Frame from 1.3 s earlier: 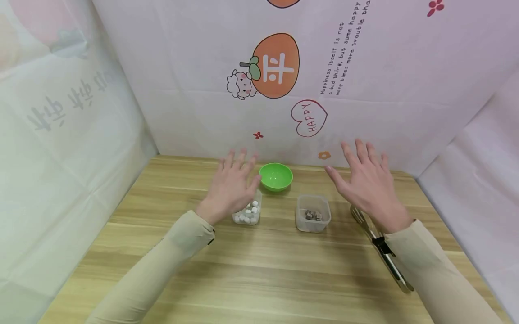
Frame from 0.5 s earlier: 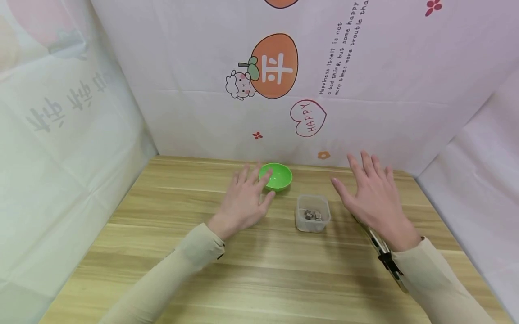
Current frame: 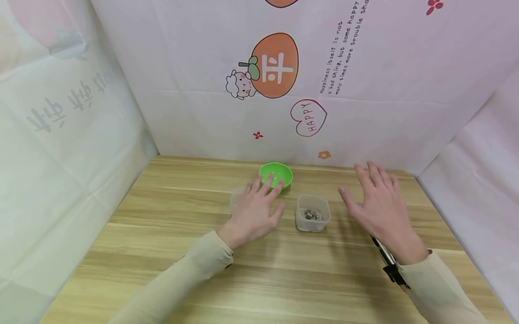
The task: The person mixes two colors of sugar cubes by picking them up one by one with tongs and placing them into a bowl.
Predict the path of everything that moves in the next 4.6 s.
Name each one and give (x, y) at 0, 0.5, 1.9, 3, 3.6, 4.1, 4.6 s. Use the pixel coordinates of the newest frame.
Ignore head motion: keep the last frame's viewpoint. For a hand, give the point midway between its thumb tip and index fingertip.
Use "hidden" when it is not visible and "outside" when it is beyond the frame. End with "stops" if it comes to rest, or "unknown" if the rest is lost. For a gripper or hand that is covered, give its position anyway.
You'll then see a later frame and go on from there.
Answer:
metal tongs: (381, 249) (381, 249) (381, 249) (378, 239) (376, 238) (376, 237) (382, 228)
left hand: (289, 192) (297, 201) (308, 207) (311, 209) (307, 209) stops
right hand: (354, 177) (359, 189) (392, 240) (389, 249) (387, 254) (389, 254) (399, 239)

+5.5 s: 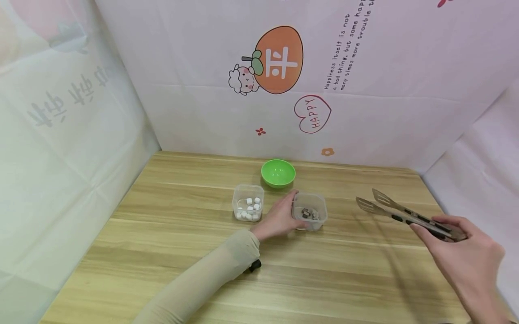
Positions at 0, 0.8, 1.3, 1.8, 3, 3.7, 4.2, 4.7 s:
metal tongs: (410, 217) (422, 219) (415, 221) (398, 217) (375, 204) (341, 185) (331, 181) (327, 183)
clear plastic tub of brown sugar cubes: (310, 212) (310, 211) (309, 211) (310, 211) (304, 210) (301, 211) stops
right hand: (430, 224) (436, 206) (415, 218) (397, 214) (371, 202) (340, 185) (332, 181) (328, 181)

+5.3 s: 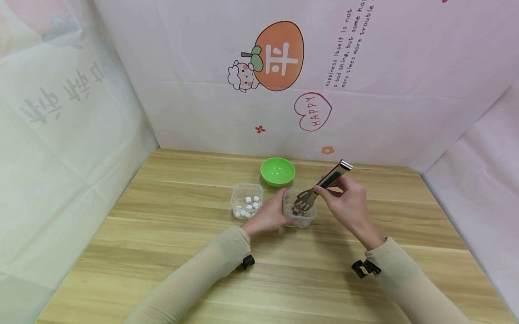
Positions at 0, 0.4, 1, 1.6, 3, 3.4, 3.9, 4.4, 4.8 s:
metal tongs: (323, 184) (320, 187) (319, 186) (319, 185) (319, 156) (307, 150) (301, 151) (322, 162) (319, 178)
brown sugar cube: hidden hidden hidden hidden (290, 177) (284, 171) (274, 174) stops
right hand: (324, 184) (321, 185) (322, 184) (320, 183) (319, 155) (308, 149) (304, 149) (321, 160) (319, 178)

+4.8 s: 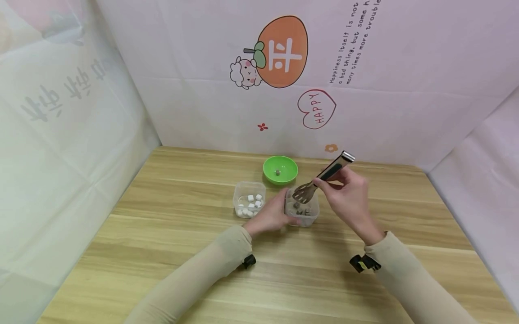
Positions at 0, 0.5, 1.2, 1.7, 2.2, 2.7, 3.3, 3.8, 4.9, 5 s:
metal tongs: (323, 177) (315, 182) (309, 183) (313, 181) (329, 165) (318, 147) (308, 149) (311, 150) (323, 177) (322, 181)
brown sugar cube: (297, 205) hidden hidden hidden (300, 189) (290, 170) (286, 171) (281, 175) stops
right hand: (323, 178) (316, 182) (310, 182) (314, 182) (328, 163) (320, 146) (310, 147) (312, 147) (324, 175) (323, 179)

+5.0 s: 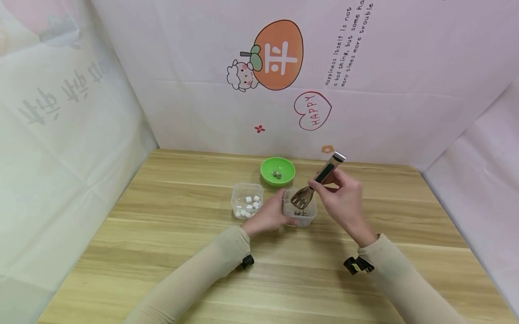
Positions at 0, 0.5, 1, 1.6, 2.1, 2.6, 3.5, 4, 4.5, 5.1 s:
metal tongs: (318, 181) (315, 187) (312, 185) (311, 185) (317, 177) (320, 156) (300, 151) (310, 153) (320, 167) (312, 184)
brown sugar cube: hidden hidden hidden (296, 209) (295, 200) (292, 181) (282, 175) (272, 177) stops
right hand: (319, 179) (316, 185) (313, 183) (312, 186) (319, 177) (320, 154) (301, 149) (310, 153) (319, 163) (313, 183)

